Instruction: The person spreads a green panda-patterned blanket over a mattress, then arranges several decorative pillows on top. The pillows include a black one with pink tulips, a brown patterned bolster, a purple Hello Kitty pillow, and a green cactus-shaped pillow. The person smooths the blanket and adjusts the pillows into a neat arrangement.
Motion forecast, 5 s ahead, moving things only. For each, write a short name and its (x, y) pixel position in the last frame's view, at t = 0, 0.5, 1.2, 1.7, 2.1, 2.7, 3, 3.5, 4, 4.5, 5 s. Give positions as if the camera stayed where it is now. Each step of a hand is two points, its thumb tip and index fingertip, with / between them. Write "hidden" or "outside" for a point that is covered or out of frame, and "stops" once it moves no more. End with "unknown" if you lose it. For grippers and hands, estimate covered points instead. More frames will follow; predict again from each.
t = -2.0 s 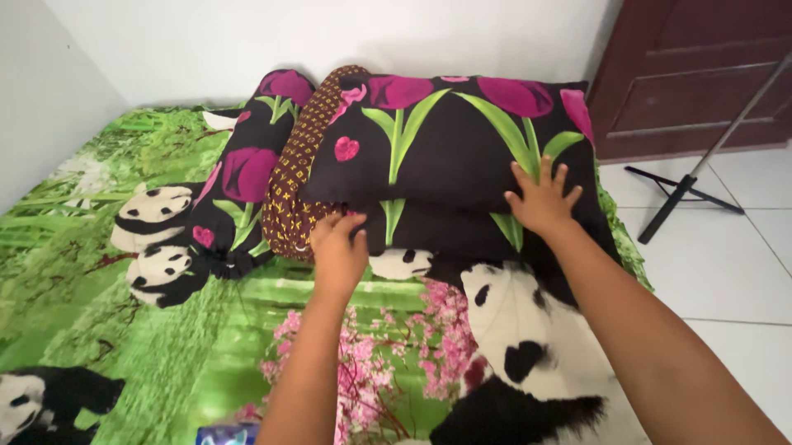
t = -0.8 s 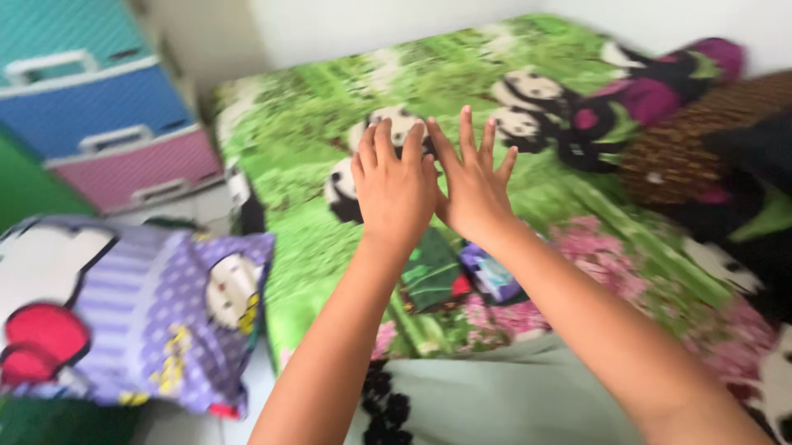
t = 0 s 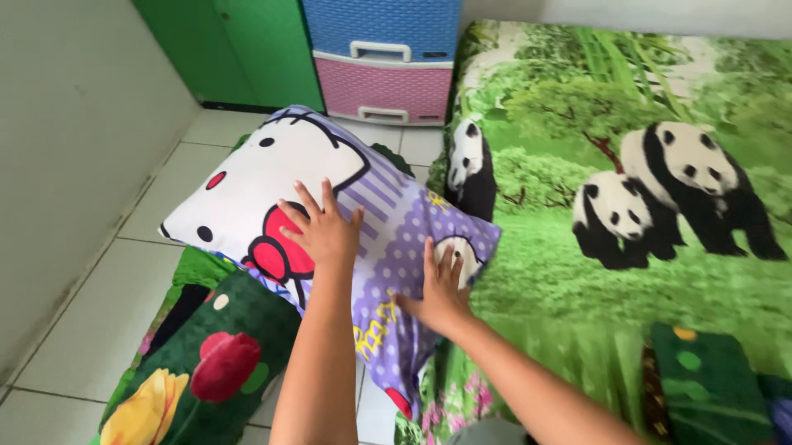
purple Hello Kitty pillow: (340, 245) (337, 240) (305, 253) (753, 185) outside outside outside stops
dark green dotted bolster: (217, 365) (217, 365) (217, 365) (217, 365) (217, 365) (217, 365) (217, 365) (217, 365) (217, 365) (217, 365) (363, 322)
left hand: (365, 210)/(325, 179) (355, 210)/(300, 191) (319, 214)/(306, 210) (709, 122)/(668, 124) outside outside outside outside (395, 334)/(378, 311) (366, 332)/(324, 327) (371, 342)/(356, 358)
right hand: (395, 303)/(435, 240) (371, 320)/(423, 258) (427, 283)/(435, 291) outside outside outside outside (788, 394)/outside (413, 334)/(431, 284) (396, 371)/(397, 323) (397, 377)/(400, 328)

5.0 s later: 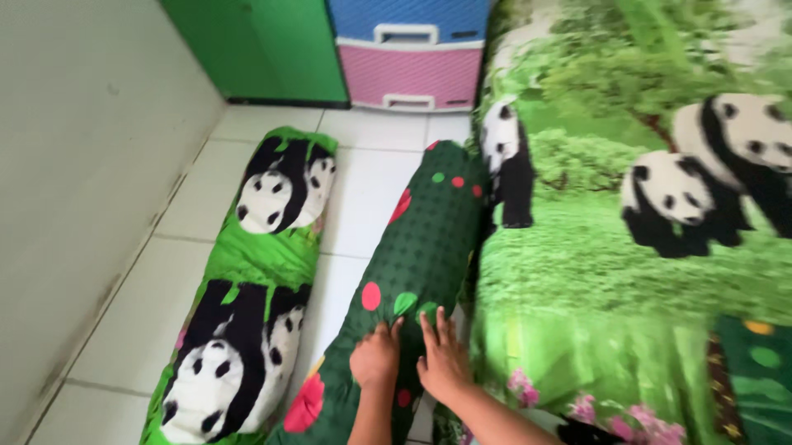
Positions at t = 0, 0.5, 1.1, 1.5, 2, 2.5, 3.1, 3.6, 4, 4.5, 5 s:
dark green dotted bolster: (390, 303) (431, 318) outside outside outside outside outside stops
bright green panda bolster: (247, 284) (247, 284) (247, 284) (247, 284) (247, 284) (247, 284) (247, 284) (247, 284) (247, 284) (255, 314) (271, 313)
left hand: (396, 323)/(382, 336) (402, 327)/(384, 355) outside outside outside outside outside (518, 226)/(505, 193) (304, 329)/(274, 309) (286, 376)/(276, 350) (292, 363)/(284, 346)
right hand: (421, 358)/(425, 311) (561, 305)/(615, 262) outside outside outside outside outside (526, 228)/(530, 187) (372, 325)/(353, 289) (402, 333)/(388, 293) (420, 321)/(421, 275)

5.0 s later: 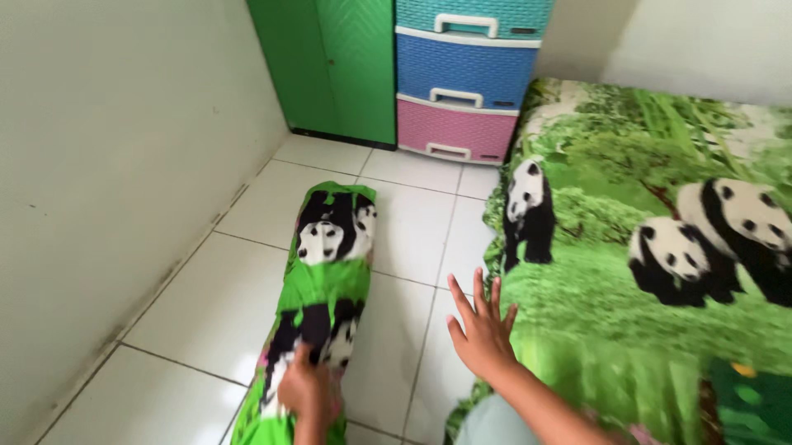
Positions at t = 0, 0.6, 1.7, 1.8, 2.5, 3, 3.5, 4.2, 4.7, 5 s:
bright green panda bolster: (316, 309) (521, 192) outside (754, 229) (707, 263) (778, 257) outside outside outside outside
left hand: (319, 367)/(312, 351) (610, 336)/(625, 351) (750, 208)/(768, 192) (684, 199)/(693, 194) (699, 272)/(697, 214) (765, 250)/outside outside outside outside outside
right hand: (450, 320)/(451, 279) outside/(723, 217) outside outside outside outside outside outside outside outside

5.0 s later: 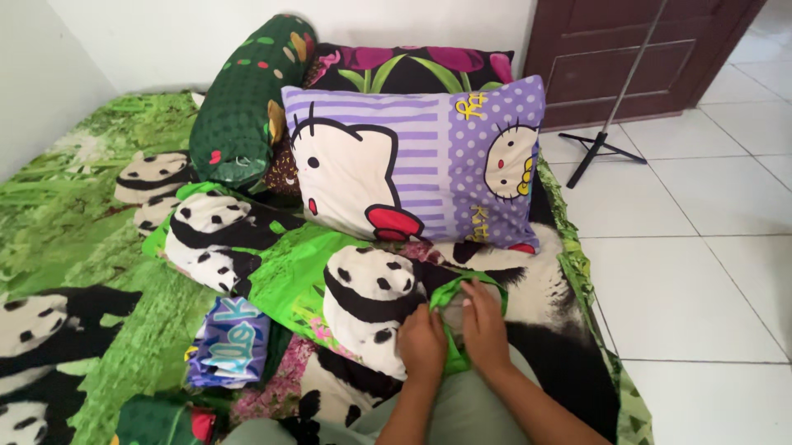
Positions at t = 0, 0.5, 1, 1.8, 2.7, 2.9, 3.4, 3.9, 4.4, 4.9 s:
bright green panda bolster: (309, 274) (334, 272) (319, 270) (298, 286) (300, 288) (300, 286) (301, 284) (308, 278) stops
left hand: (436, 311)/(431, 315) (438, 303)/(435, 309) (448, 309)/(442, 312) (362, 305)/(354, 295) (391, 354)/(404, 325) (405, 353)/(406, 329) (408, 335)/(402, 319) (439, 342)/(435, 316) (440, 348)/(423, 326) (424, 348)/(421, 325)
right hand: (468, 303)/(465, 284) (466, 324)/(462, 296) (465, 331)/(462, 300) (455, 292)/(450, 272) (437, 324)/(441, 291) (438, 321)/(444, 296) (413, 361)/(409, 321) (458, 299)/(464, 293) (453, 304)/(459, 296) (450, 304)/(458, 297)

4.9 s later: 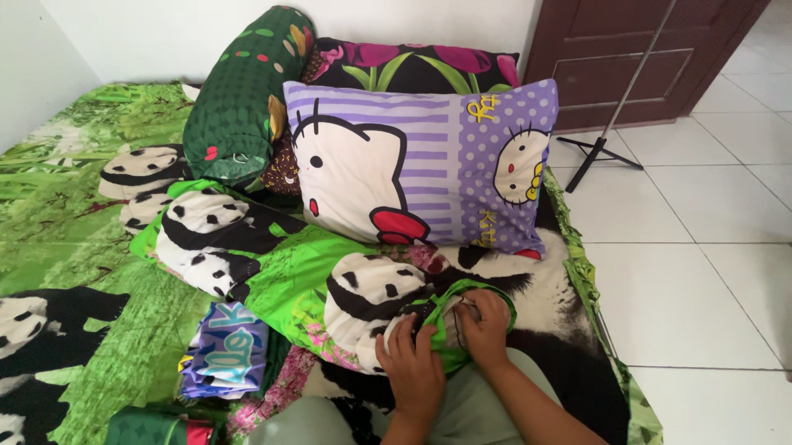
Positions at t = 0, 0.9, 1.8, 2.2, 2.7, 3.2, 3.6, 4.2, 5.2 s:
left hand: (431, 350)/(430, 327) (417, 342)/(422, 317) (423, 327)/(417, 308) (406, 326)/(403, 313) (406, 330)/(404, 317) (408, 331)/(404, 318) (432, 323)/(407, 303) (432, 330)/(426, 314) (360, 315)/(335, 290)
right hand: (458, 306)/(466, 299) (466, 301)/(471, 292) (457, 344)/(455, 334) (459, 357)/(461, 354) (463, 313)/(471, 301) (455, 320)/(470, 295) (467, 298)/(467, 272) (462, 347)/(453, 345) (482, 352)/(462, 318)

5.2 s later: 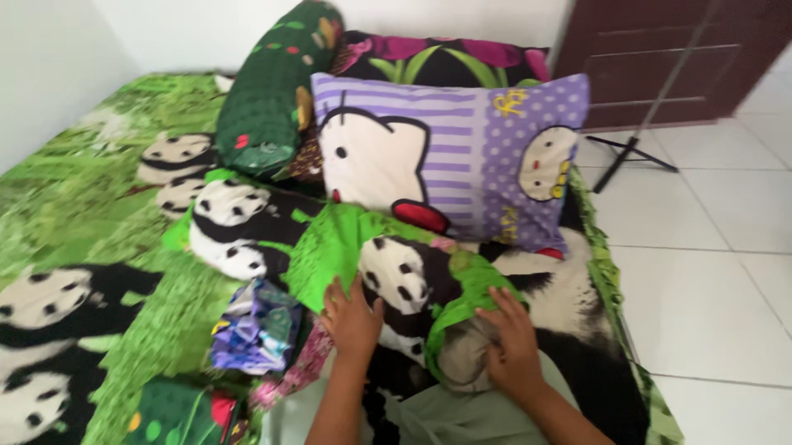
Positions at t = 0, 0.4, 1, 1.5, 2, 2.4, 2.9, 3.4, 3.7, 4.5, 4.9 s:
bright green panda bolster: (346, 262) (343, 267) (341, 268) (345, 270) (337, 275) (345, 269) (334, 271) (360, 266) (397, 265) (397, 281) (399, 281)
folded purple lettered pillowcase: (256, 328) (256, 328) (259, 338) (221, 381) stops
folded dark green pillowcase: (186, 413) (186, 413) (186, 413) outside (139, 415) stops
left hand: (379, 302)/(355, 277) (277, 321)/(222, 320) (277, 342)/(256, 359) (222, 394)/(194, 406) (444, 314)/(432, 282) (506, 310)/(491, 271) (454, 272)/(445, 260) (429, 211)/(429, 218) (504, 235)/(496, 227) (541, 315)/(510, 263) (522, 310)/(499, 275)
right hand: (499, 344)/(481, 310) (505, 339)/(490, 308) (500, 335)/(487, 307) (499, 338)/(486, 307) (496, 352)/(497, 306) (499, 355)/(513, 307) (492, 369)/(495, 319) (560, 295)/(542, 248) (620, 261)/(595, 232) (543, 326)/(552, 289) (532, 336)/(544, 295)

